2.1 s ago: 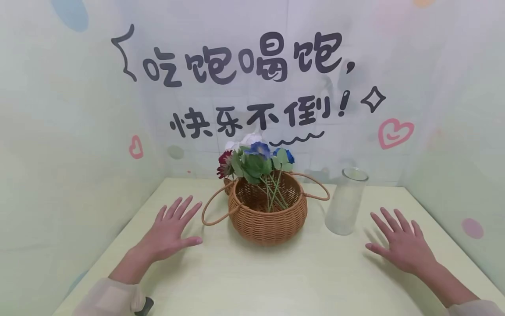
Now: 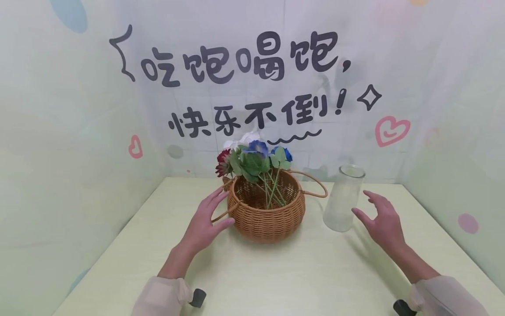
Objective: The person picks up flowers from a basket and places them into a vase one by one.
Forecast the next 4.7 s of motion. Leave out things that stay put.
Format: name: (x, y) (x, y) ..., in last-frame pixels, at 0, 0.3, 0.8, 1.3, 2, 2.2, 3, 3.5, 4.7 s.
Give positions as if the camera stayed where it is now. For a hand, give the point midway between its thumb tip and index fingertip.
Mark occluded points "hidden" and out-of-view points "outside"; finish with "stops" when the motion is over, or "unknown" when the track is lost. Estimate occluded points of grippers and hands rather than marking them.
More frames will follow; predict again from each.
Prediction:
right hand: (353, 201) (352, 197) (351, 194) (346, 192) (345, 195) (345, 195) (343, 194) (345, 195) (325, 192)

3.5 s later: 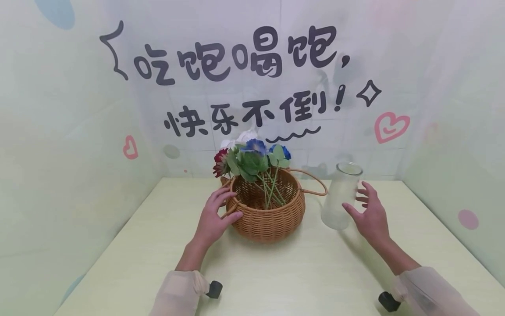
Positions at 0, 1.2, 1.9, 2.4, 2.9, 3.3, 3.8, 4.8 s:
right hand: (346, 194) (326, 191) (307, 179) (295, 172) (289, 164) (285, 154) (276, 155) (266, 167)

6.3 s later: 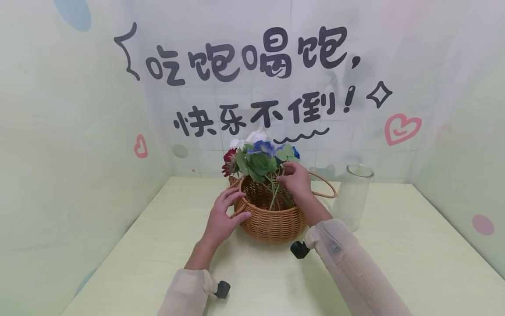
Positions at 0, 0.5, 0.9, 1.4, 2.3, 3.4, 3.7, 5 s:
dark blue rose: (290, 154) (285, 139) (269, 133) (271, 131) (304, 114) (366, 83) (379, 78) (373, 109)
right hand: (272, 171) (275, 166) (275, 166) (275, 165) (294, 153) (345, 126) (355, 123) (360, 145)

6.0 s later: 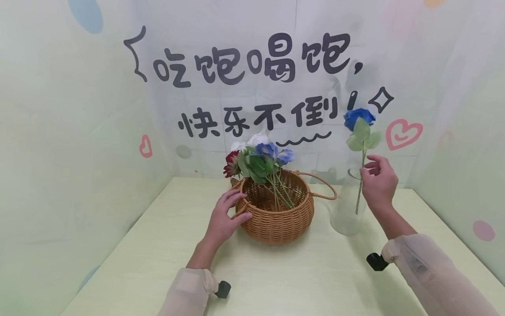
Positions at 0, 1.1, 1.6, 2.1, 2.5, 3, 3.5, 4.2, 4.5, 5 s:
dark blue rose: (361, 131) (355, 152) stops
right hand: (358, 161) (350, 161) (331, 162) (312, 166) (299, 168) (286, 164) (277, 164) (269, 175) (267, 178) (267, 179)

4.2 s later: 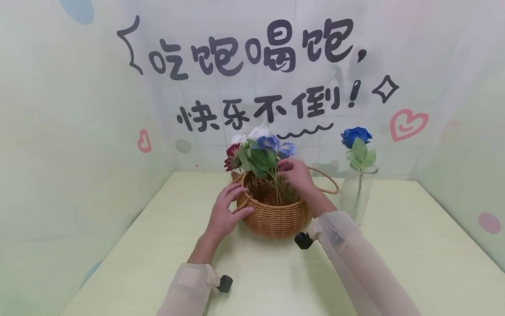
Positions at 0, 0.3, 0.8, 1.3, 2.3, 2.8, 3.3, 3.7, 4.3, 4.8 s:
light blue-purple iris: (273, 147) (273, 147) (274, 147) (276, 144) (287, 136) (295, 132) (307, 125) (320, 115) (359, 100) (390, 89)
right hand: (270, 169) (268, 172) (268, 173) (269, 170) (276, 161) (281, 157) (291, 151) (304, 142) (331, 128) (358, 117)

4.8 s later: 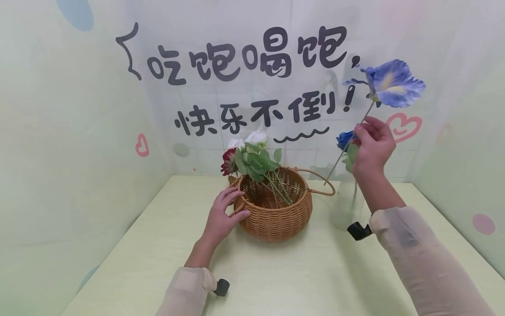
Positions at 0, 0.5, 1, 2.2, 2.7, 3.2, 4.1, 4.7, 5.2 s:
light blue-purple iris: (382, 93) (415, 80) (428, 74) (386, 121) (381, 127) (378, 145) (381, 153) stops
right hand: (352, 120) (379, 110) (390, 107) (366, 143) (360, 149) (359, 156) (359, 172) (340, 173) (316, 169)

